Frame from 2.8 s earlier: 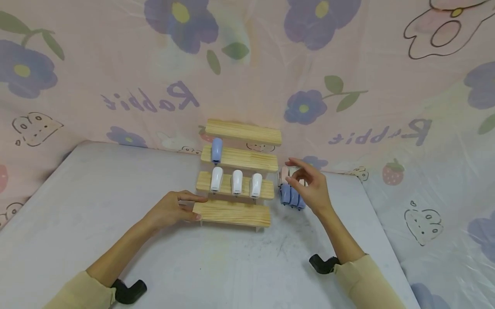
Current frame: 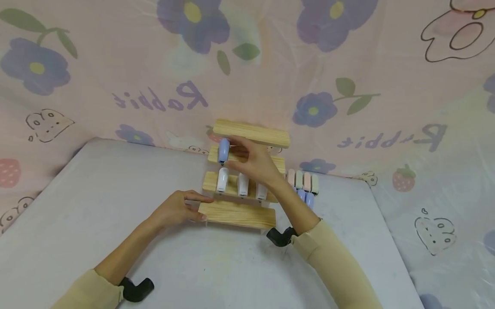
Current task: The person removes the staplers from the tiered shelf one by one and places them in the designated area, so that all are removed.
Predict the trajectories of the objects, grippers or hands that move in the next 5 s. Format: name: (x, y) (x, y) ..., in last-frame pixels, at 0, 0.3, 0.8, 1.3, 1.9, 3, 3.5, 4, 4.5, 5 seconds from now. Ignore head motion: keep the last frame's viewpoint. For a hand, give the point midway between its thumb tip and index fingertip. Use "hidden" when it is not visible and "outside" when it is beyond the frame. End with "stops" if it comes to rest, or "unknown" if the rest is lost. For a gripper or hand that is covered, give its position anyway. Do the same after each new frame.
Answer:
blue mini stapler: (224, 151) (224, 150) (225, 151) (234, 153) (256, 156) (291, 167) (306, 179) (318, 190) (323, 199) (320, 202)
right hand: (228, 150) (223, 150) (224, 151) (233, 152) (258, 155) (294, 167) (309, 179) (321, 191) (324, 199) (322, 203)

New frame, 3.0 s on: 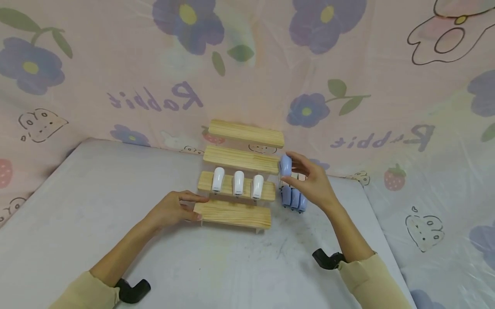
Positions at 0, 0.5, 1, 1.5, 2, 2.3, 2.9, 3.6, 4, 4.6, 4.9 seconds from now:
blue mini stapler: (285, 167) (300, 178) (312, 189) (316, 197) (314, 201) stops
right hand: (288, 167) (302, 179) (315, 190) (318, 198) (315, 202) (314, 202) (316, 201) (314, 188) (303, 183) (292, 183) (284, 184)

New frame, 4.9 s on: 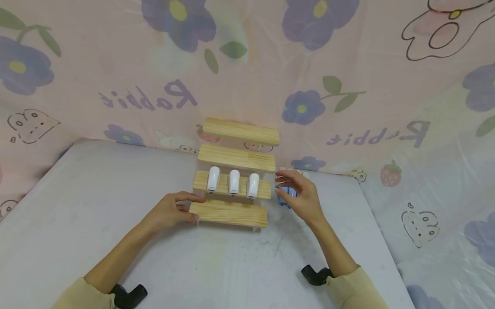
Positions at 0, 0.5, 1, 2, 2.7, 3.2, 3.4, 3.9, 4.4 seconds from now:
white mini stapler: (253, 185) (253, 185) (253, 185) (256, 190) (270, 194) (284, 196) (288, 197) (290, 205) (289, 210)
right hand: (280, 183) (268, 188) (257, 186) (257, 189) (273, 196) (287, 198) (290, 199) (293, 206) (292, 212)

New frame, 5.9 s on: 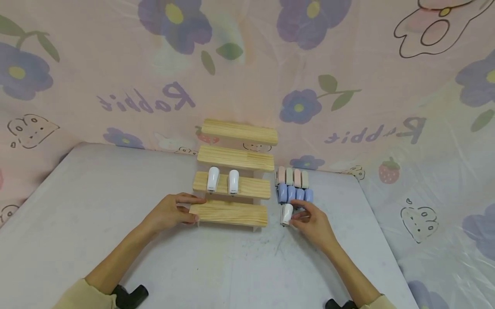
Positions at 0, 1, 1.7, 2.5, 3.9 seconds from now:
white mini stapler: (233, 182) (233, 182) (233, 182) (233, 182) (256, 188)
right hand: (295, 214) (280, 197) (260, 186) (239, 183) (259, 188)

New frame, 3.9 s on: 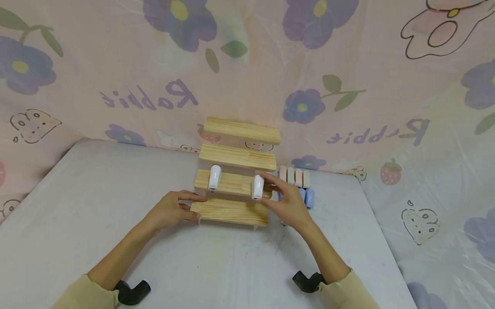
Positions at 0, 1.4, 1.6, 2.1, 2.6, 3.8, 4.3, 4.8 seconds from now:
white mini stapler: (258, 187) (297, 203) (298, 208) (299, 213) stops
right hand: (261, 187) (301, 205) (303, 208) (304, 213) (302, 217) (307, 204) (294, 196) (279, 190)

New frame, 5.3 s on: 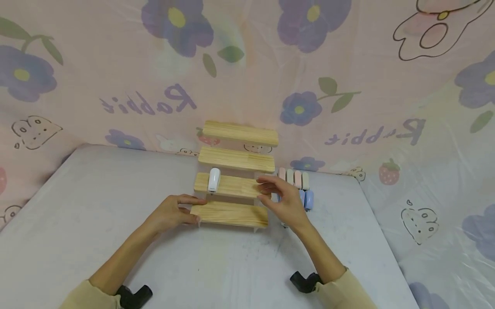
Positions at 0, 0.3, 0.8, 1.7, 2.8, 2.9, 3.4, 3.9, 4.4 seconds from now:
white mini stapler: (213, 180) (213, 180) (213, 180) (214, 180) (226, 184) (229, 184) (241, 185) (254, 188) (266, 190)
right hand: (262, 189) (251, 189) (237, 187) (215, 182) (227, 184) (231, 185) (243, 187) (258, 190) (271, 192)

